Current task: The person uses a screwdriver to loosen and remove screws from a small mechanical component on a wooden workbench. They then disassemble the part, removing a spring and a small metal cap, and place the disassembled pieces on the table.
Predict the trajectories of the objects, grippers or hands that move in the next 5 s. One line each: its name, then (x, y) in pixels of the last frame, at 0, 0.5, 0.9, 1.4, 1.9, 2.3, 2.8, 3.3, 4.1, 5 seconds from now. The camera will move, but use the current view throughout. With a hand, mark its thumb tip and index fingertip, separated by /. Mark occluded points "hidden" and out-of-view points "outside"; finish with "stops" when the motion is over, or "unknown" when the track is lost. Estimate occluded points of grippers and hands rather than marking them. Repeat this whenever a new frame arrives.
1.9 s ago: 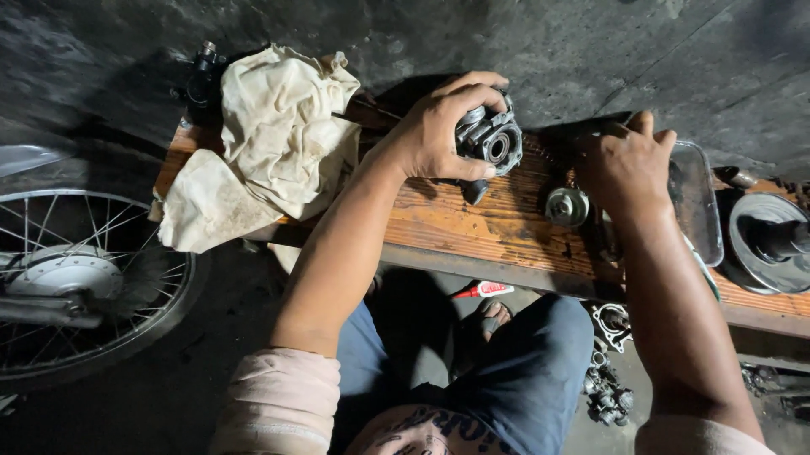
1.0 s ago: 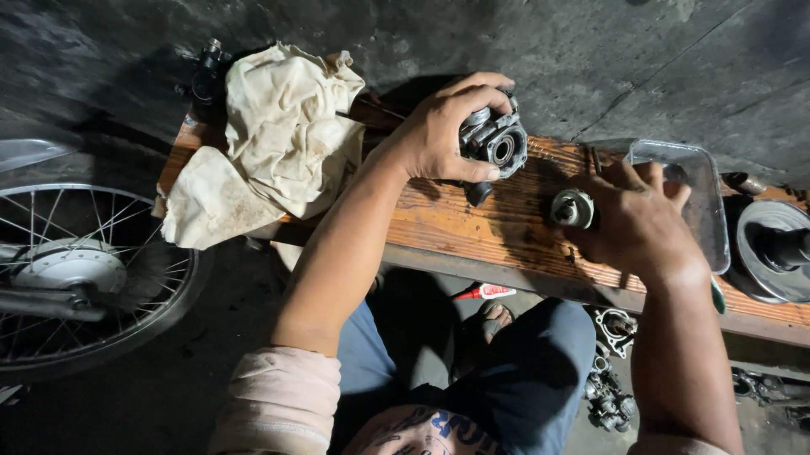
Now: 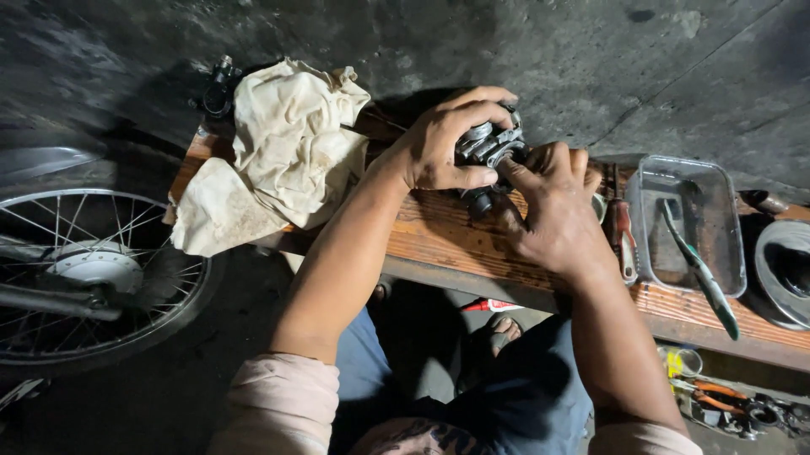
metal carburetor body: (489, 148) (492, 152) (492, 152) (490, 152) (491, 149) (512, 112) (512, 112) (512, 112) (512, 112) (507, 164)
black diaphragm slide with needle: (506, 159) (507, 165) (511, 167) (517, 173) (559, 164) (592, 151) (558, 154) (554, 154) (592, 156) (616, 143)
left hand: (491, 177)/(509, 129) (493, 187)/(506, 131) (494, 187)/(505, 131) (491, 187)/(506, 132) (496, 190)/(511, 129) (544, 184)/(546, 126) (548, 179)/(545, 139) (553, 180)/(538, 144) (545, 177)/(545, 142) (532, 170)/(535, 148)
right hand: (504, 213)/(501, 160) (500, 218)/(503, 172) (503, 210)/(507, 175) (500, 201)/(516, 175) (548, 185)/(555, 179) (591, 171)/(592, 155) (572, 176)/(565, 164) (561, 175)/(564, 161) (603, 168)/(616, 164) (629, 142)/(639, 150)

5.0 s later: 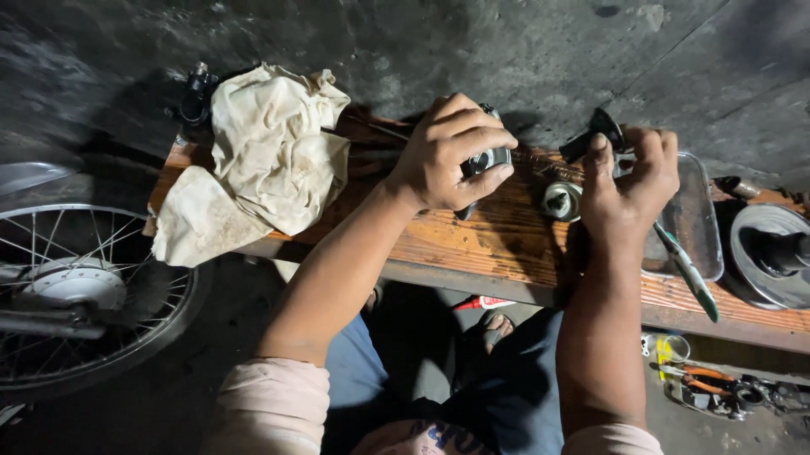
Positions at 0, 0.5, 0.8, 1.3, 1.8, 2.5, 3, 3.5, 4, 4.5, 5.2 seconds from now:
black diaphragm slide with needle: (592, 136) (646, 132) (627, 140) (608, 146) (597, 154) (581, 154) stops
screwdriver with stars-and-stripes handle: (603, 232) (603, 232) (603, 232) (603, 232) (603, 232) (603, 232) (603, 232) (603, 232) (603, 232) (603, 232) (588, 223)
left hand: (511, 167)/(512, 144) (508, 166)/(511, 145) (507, 166)/(509, 144) (506, 163)/(511, 145) (507, 162)/(513, 143) (473, 141)/(493, 112) (474, 141)/(497, 103) (488, 161)/(503, 108) (485, 166)/(499, 112) (480, 159)/(500, 112) (477, 153)/(499, 113)
right hand: (604, 135)/(615, 143) (665, 135)/(665, 139) (632, 147)/(649, 140) (607, 150)/(635, 142) (585, 154)/(608, 141) (574, 139)/(591, 122) (481, 211)/(507, 128) (488, 190)/(508, 131) (551, 198)/(570, 170) (584, 275)/(628, 247) (577, 265)/(634, 251)

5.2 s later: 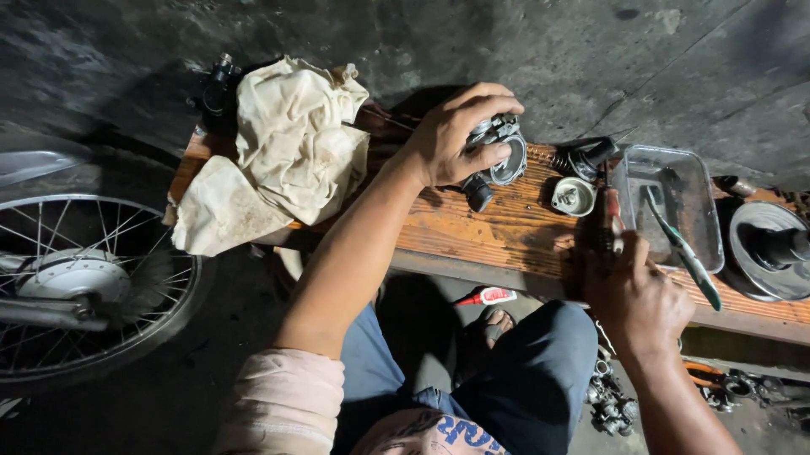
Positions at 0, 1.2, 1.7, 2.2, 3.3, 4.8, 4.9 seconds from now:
screwdriver with stars-and-stripes handle: (611, 215) (682, 223) (708, 184) (681, 178) (657, 143) (639, 133) (633, 133)
left hand: (502, 149)/(521, 111) (513, 157)/(529, 113) (508, 145)/(531, 113) (513, 136)/(525, 107) (526, 179)/(529, 128) (521, 153)/(516, 104) (522, 153)/(515, 104)
right hand: (586, 260)/(641, 246) (655, 258)/(688, 246) (737, 210)/(759, 196) (717, 201)/(720, 196) (723, 139)/(723, 127) (705, 122)/(702, 113) (695, 112)/(694, 108)

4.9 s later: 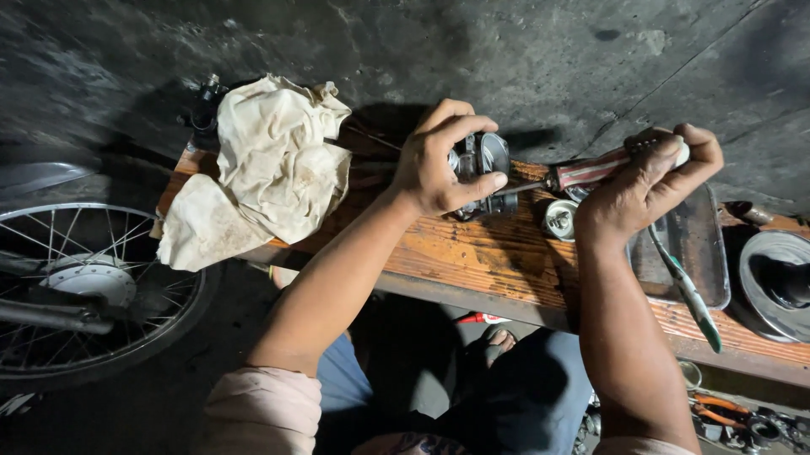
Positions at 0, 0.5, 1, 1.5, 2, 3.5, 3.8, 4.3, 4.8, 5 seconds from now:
screwdriver with stars-and-stripes handle: (597, 168) (593, 167) (599, 165) (600, 174) (594, 160) stops
left hand: (496, 181)/(492, 130) (497, 177)/(490, 125) (495, 176)/(488, 125) (502, 179)/(493, 132) (500, 180)/(492, 132) (488, 220)/(497, 138) stops
right hand: (678, 143)/(679, 138) (673, 138)/(670, 138) (656, 163)/(677, 138) (694, 151)/(670, 147) (663, 131)/(672, 111) (649, 143)/(686, 112) (653, 129)/(667, 111) (644, 137)/(664, 119) (649, 142)/(664, 120) (654, 131)/(657, 116)

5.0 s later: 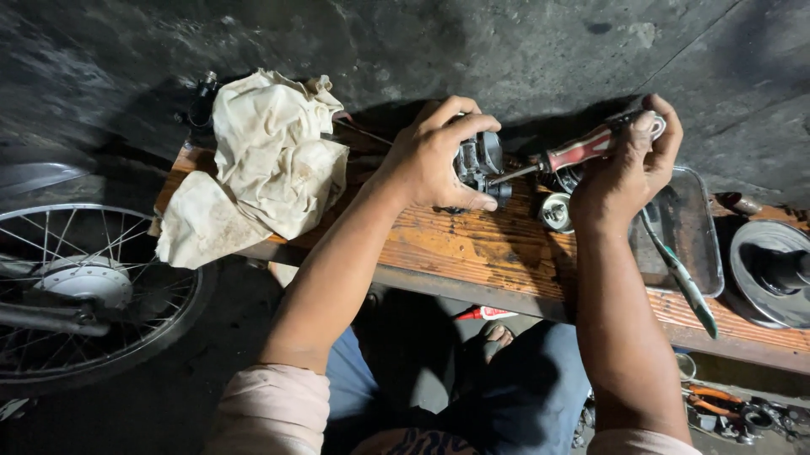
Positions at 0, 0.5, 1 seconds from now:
right hand: (648, 121)/(650, 107) (655, 134)/(666, 108) (643, 137)/(676, 103)

